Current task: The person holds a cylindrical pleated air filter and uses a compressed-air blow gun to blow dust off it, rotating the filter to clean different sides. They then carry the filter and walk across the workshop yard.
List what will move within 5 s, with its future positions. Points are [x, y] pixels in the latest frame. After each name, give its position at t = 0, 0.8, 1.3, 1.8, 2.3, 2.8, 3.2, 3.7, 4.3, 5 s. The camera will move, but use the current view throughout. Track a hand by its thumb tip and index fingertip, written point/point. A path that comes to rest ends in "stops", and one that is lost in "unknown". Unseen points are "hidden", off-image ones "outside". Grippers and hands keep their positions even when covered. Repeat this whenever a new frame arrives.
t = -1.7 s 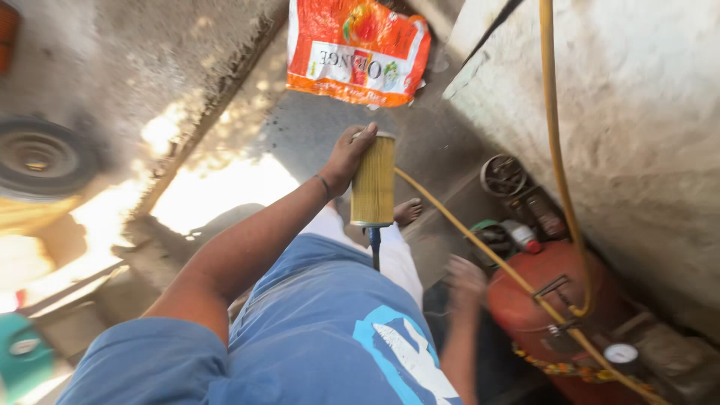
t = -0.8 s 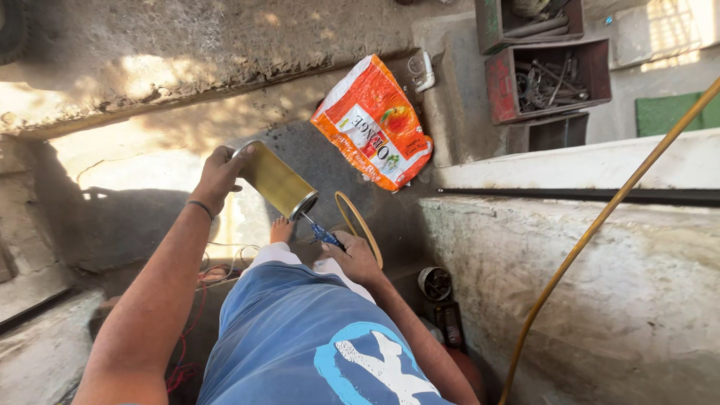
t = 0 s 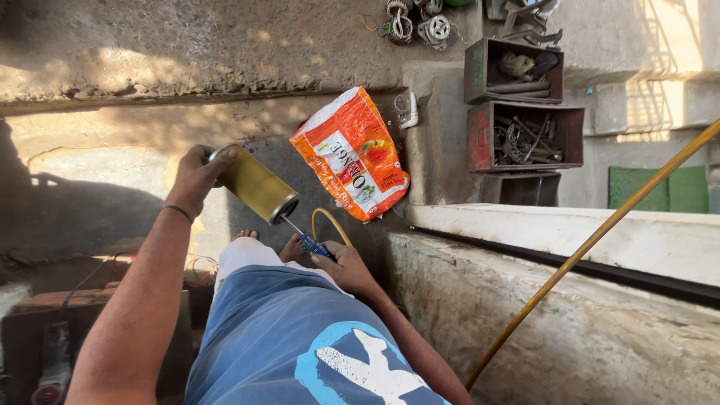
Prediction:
yellow pleated cylindrical air filter: [255, 185] [276, 198] [220, 176] [202, 154] [191, 159] [186, 154] [186, 164] [180, 164] [185, 165] [231, 182]
blue air blow gun with yellow hose: [313, 246] [315, 241] [279, 238] [266, 225] [265, 226] [271, 230] [273, 233] [271, 232] [273, 232] [279, 232]
left hand: [235, 149]/[222, 153] [255, 170]/[242, 175] [206, 131]/[199, 137] [170, 106]/[167, 123] [153, 102]/[157, 130] [137, 95]/[142, 123] [142, 99]/[152, 117] [134, 104]/[145, 121] [136, 107]/[149, 125] [193, 131]/[191, 156]
right hand: [315, 258]/[317, 258] [311, 255]/[315, 256] [276, 253]/[282, 247] [261, 239]/[271, 234] [262, 240]/[272, 232] [267, 245]/[280, 243] [269, 248]/[281, 245] [268, 248]/[277, 243] [268, 246]/[277, 240] [274, 245]/[285, 246]

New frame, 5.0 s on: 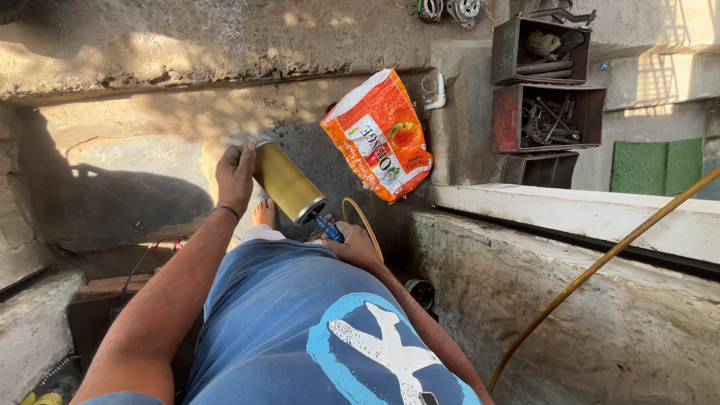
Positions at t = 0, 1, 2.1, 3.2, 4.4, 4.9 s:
yellow pleated cylindrical air filter: [287, 183] [286, 158] [320, 183] [320, 175] [324, 174] [315, 168]
blue air blow gun with yellow hose: [328, 228] [360, 231] [388, 211] [386, 215] [377, 212] [376, 222]
left hand: [253, 135]/[249, 158] [298, 120]/[278, 110] [330, 150]/[340, 142] [337, 160]/[335, 139] [326, 169]/[330, 143] [314, 163]/[319, 136]
right hand: [325, 241]/[333, 242] [371, 208]/[384, 213] [367, 213]/[379, 220] [368, 214]/[380, 222] [358, 216]/[376, 219] [359, 224]/[375, 227]

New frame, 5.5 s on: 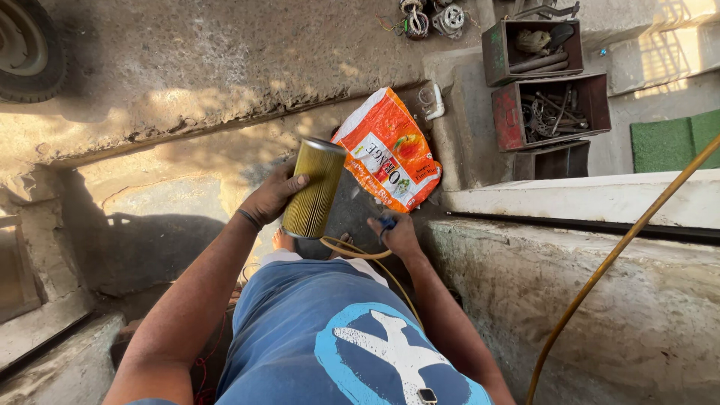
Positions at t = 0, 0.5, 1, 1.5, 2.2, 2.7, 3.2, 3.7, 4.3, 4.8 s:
yellow pleated cylindrical air filter: [313, 189] [317, 194] [311, 184] [295, 194] [285, 185] [329, 148] [364, 131] [326, 103] [365, 108] [351, 118]
blue air blow gun with yellow hose: [387, 223] [389, 224] [383, 221] [368, 225] [357, 239] [387, 192] [411, 174] [403, 162] [390, 161] [381, 171]
left hand: [310, 183]/[319, 161] [314, 188]/[324, 164] [301, 176]/[312, 158] [292, 181]/[301, 162] [252, 138]/[317, 148] [327, 115]/[331, 113] [354, 100]/[382, 90] [293, 79]/[277, 72] [351, 92]/[331, 74] [346, 87]/[323, 92]
right hand: [365, 233]/[379, 234] [366, 236]/[376, 236] [364, 232]/[376, 232] [358, 231]/[366, 228] [354, 229]/[366, 223] [375, 195]/[388, 192] [392, 183]/[405, 183] [392, 165]/[406, 169] [386, 168]/[381, 171] [380, 179]/[383, 180]

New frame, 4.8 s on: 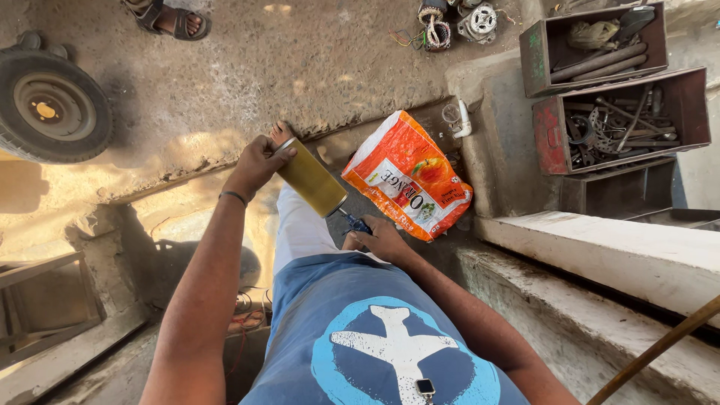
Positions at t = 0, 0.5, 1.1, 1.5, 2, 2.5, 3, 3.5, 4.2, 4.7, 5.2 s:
yellow pleated cylindrical air filter: [309, 178] [330, 180] [330, 180] [334, 198] [325, 199] [325, 190] [322, 191] [312, 193] [342, 220] [306, 204] [265, 224]
blue air blow gun with yellow hose: [357, 224] [369, 224] [371, 225] [367, 231] [368, 236] [374, 234] [376, 236] [376, 240] [379, 247] [375, 254] [331, 260]
left hand: [299, 148]/[279, 153] [324, 150]/[305, 151] [318, 154]/[300, 158] [325, 173]/[304, 174] [320, 166]/[302, 171] [310, 157]/[295, 169] [306, 156]/[295, 164] [290, 162]/[284, 165] [326, 187]/[318, 194] [288, 170]/[280, 178] [249, 195]/[242, 198]
right hand: [354, 234]/[360, 233] [367, 233]/[371, 232] [370, 235]/[374, 235] [364, 240]/[370, 239] [368, 250]/[375, 248] [374, 246]/[384, 244] [375, 248]/[382, 244] [374, 252]/[387, 250] [374, 259]/[387, 257] [372, 269]/[378, 267] [336, 274]/[335, 270]

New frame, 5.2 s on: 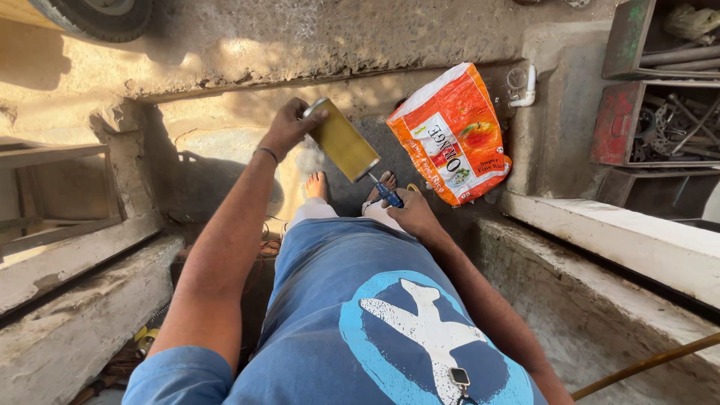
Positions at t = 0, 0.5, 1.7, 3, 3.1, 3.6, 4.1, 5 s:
yellow pleated cylindrical air filter: [341, 141] [309, 158] [300, 162] [302, 125] [301, 125] [294, 123] [309, 128] [307, 126]
blue air blow gun with yellow hose: [388, 195] [353, 203] [345, 200] [389, 166] [360, 194] [358, 198] [374, 193] [363, 201]
left hand: [336, 104]/[319, 107] [288, 118]/[285, 128] [278, 114]/[279, 125] [298, 93]/[315, 77] [296, 93]/[315, 80] [290, 118]/[310, 90] [303, 124]/[329, 102] [304, 127]/[318, 89]
right hand: [391, 209]/[389, 205] [349, 214]/[357, 215] [334, 207]/[343, 206] [374, 172]/[385, 174] [364, 177]/[381, 180] [360, 187]/[373, 186] [373, 184]/[380, 187] [359, 193]/[373, 193]

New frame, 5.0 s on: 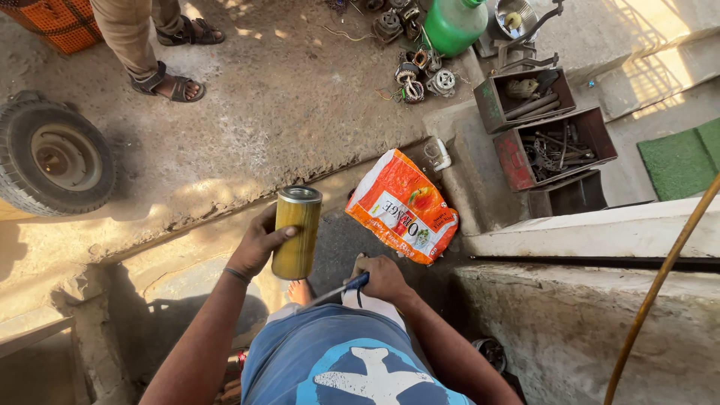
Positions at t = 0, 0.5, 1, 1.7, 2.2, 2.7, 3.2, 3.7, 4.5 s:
yellow pleated cylindrical air filter: [296, 233] [294, 235] [291, 233] [300, 223] [326, 203] [348, 205] [384, 181] [356, 196] [310, 236]
blue air blow gun with yellow hose: [356, 282] [352, 290] [354, 282] [369, 243] [384, 228] [397, 235] [414, 242] [401, 227] [375, 272]
left hand: [296, 232]/[296, 203] [294, 240]/[298, 212] [290, 235]/[294, 208] [301, 224]/[305, 193] [327, 198]/[324, 175] [348, 194]/[339, 177] [386, 173]/[380, 156] [361, 185]/[358, 162] [327, 212]/[331, 205]
right hand: [350, 277]/[362, 273] [350, 278]/[360, 273] [353, 276]/[359, 271] [361, 257]/[365, 253] [376, 236]/[387, 232] [396, 231]/[401, 225] [405, 235]/[416, 234] [390, 234]/[399, 232] [357, 283]/[367, 280]

